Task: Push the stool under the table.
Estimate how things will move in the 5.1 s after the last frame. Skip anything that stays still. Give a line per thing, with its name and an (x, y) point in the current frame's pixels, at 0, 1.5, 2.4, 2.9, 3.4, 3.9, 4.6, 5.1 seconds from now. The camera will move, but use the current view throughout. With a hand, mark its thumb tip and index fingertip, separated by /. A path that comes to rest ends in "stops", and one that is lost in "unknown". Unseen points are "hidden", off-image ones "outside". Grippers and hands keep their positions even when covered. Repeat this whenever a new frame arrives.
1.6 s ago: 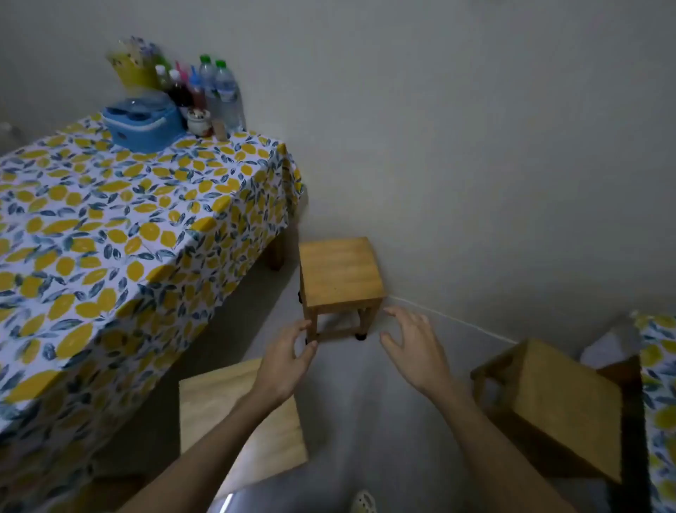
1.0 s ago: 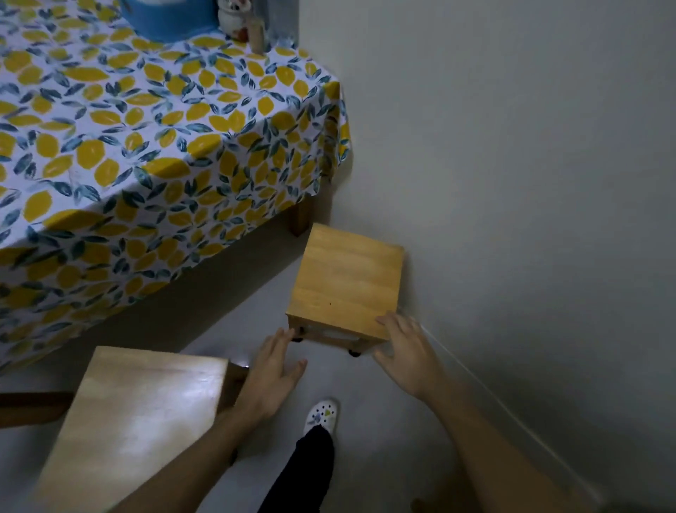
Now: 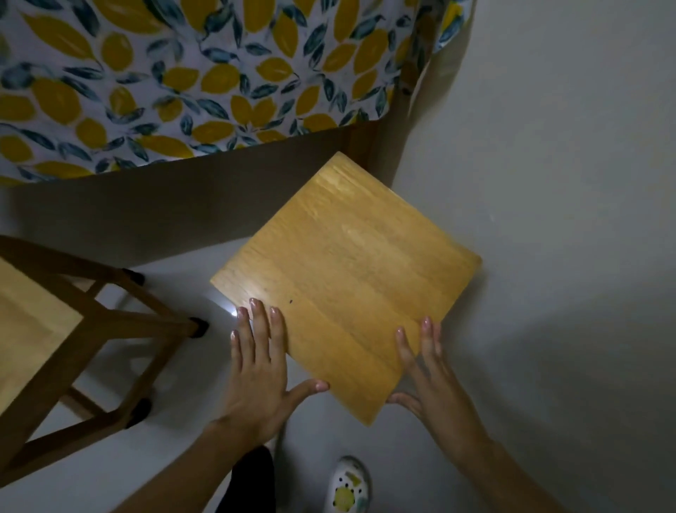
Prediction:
wooden stool with casters: (349, 277) (282, 140) (282, 140) (282, 140) (282, 140) (282, 140) hidden hidden
wooden stool with casters: (53, 349) (53, 349) (33, 325) (35, 282) (30, 200) (38, 227) (38, 227) hidden
left hand: (329, 377)/(270, 307) (172, 199)/(133, 156) outside outside outside outside unknown
right hand: (384, 400)/(398, 331) (225, 200)/(255, 149) outside outside outside outside unknown

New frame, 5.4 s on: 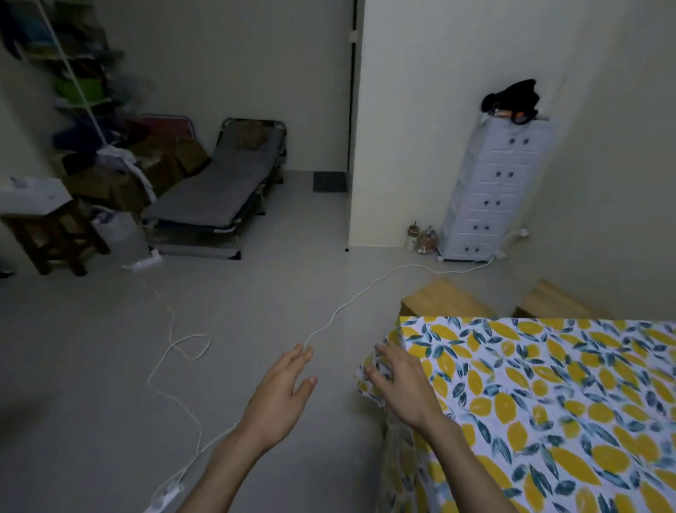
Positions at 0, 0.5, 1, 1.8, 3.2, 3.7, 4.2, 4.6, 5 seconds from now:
wooden stool with casters: (560, 304) (560, 304) (560, 304) (560, 304) (559, 323) (587, 354) (619, 387) (614, 389) (614, 389)
left hand: (314, 371)/(311, 341) (335, 240)/(340, 227) (392, 194)/(403, 186) (469, 175)/(482, 172) (552, 290)/(563, 297) (575, 312)/(589, 320) (602, 337)/(619, 346) (585, 320)/(602, 327) (513, 293)/(524, 306)
right hand: (365, 365)/(374, 350) (374, 250)/(388, 245) (418, 208)/(433, 209) (486, 185)/(496, 192) (542, 296)/(550, 308) (569, 320)/(579, 335) (600, 348)/(616, 367) (578, 323)/(588, 341) (502, 295)/(502, 308)

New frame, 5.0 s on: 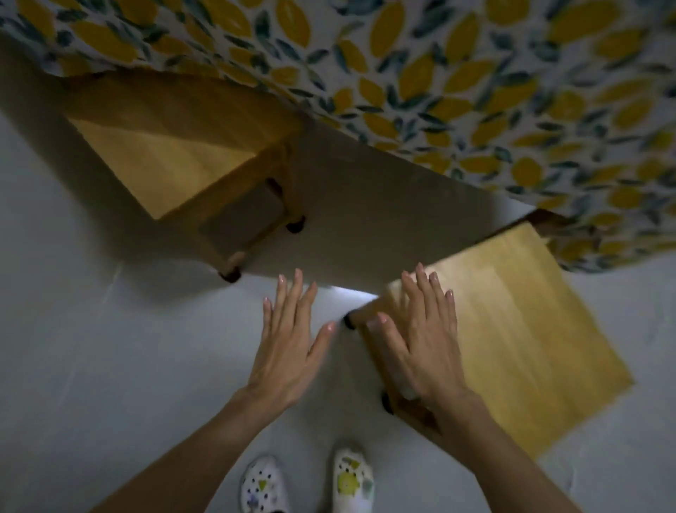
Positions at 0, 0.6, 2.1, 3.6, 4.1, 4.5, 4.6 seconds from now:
wooden stool with casters: (185, 143) (185, 143) (185, 143) (247, 161) (232, 167) (227, 168) (226, 162)
wooden stool with casters: (512, 333) (439, 304) (451, 200) (359, 192) stops
left hand: (332, 319)/(314, 278) (514, 428)/(443, 352) (482, 209)/(442, 157) (101, 153)/(114, 96) (123, 196)/(99, 143) (122, 185)/(97, 139) (124, 176)/(100, 131)
right hand: (383, 311)/(404, 271) (545, 468)/(563, 410) (514, 232)/(526, 200) (122, 183)/(157, 145) (165, 216)/(171, 166) (156, 199)/(176, 153) (158, 188)/(177, 143)

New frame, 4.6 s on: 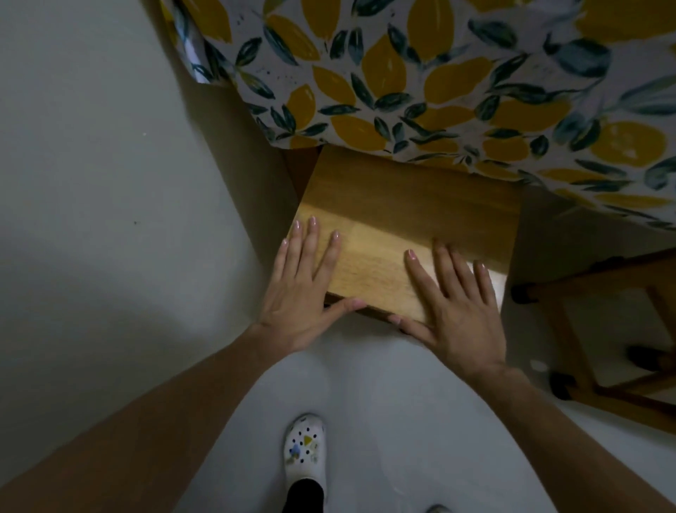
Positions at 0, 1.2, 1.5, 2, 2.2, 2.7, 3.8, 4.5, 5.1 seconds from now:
wooden stool with casters: (407, 227) (325, 225) stops
wooden stool with casters: (623, 328) (623, 328) (623, 328) outside outside outside outside outside outside
left hand: (362, 298)/(333, 231) (577, 341)/(563, 269) outside outside outside outside outside outside outside
right hand: (393, 314)/(416, 253) (670, 390)/outside outside outside outside outside outside outside outside

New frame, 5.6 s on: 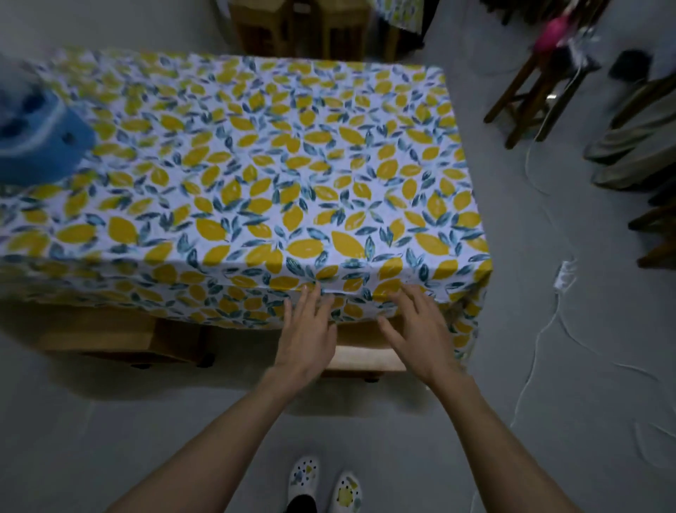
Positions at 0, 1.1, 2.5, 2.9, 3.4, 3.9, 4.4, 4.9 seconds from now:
left hand: (334, 318)/(332, 288) (493, 72)/(474, 61) outside outside outside (222, 87)/(214, 104) (219, 119)/(208, 129) (218, 109)/(210, 118)
right hand: (380, 315)/(388, 299) (538, 38)/(524, 24) outside outside outside (207, 75)/(193, 94) (217, 121)/(197, 125) (216, 115)/(198, 119)

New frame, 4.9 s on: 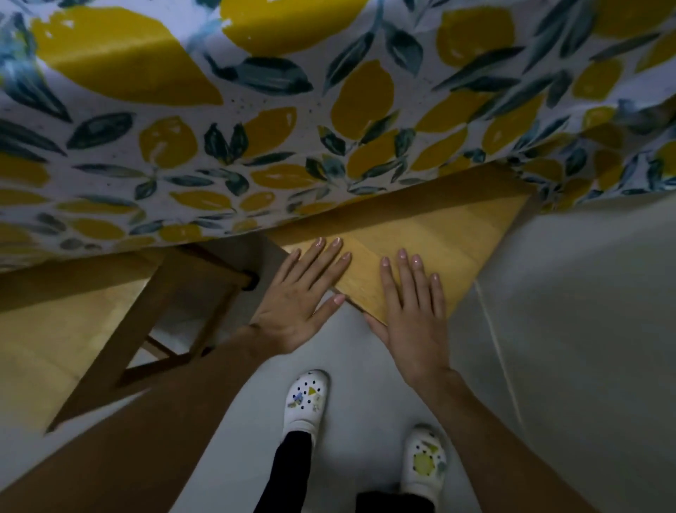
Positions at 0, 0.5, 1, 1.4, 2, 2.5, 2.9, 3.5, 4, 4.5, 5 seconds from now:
wooden stool with casters: (407, 238) (393, 283) (404, 260) (414, 220) (418, 225) (450, 207) stops
wooden stool with casters: (79, 328) (79, 328) (79, 328) (79, 328) (79, 328) (79, 328) (65, 297) (71, 309) (30, 351) outside outside
left hand: (341, 295)/(345, 252) (405, 398)/(397, 351) (410, 351)/(379, 300) (420, 285)/(392, 239) (426, 279)/(392, 233) (176, 340)/(166, 296) outside outside outside outside outside
right hand: (366, 311)/(391, 260) (445, 382)/(431, 321) (458, 354)/(453, 277) (465, 292)/(458, 216) (463, 286)/(457, 206) (239, 362)/(264, 290) outside/(13, 337) (35, 442)/(30, 365) (14, 475)/(16, 396) outside outside

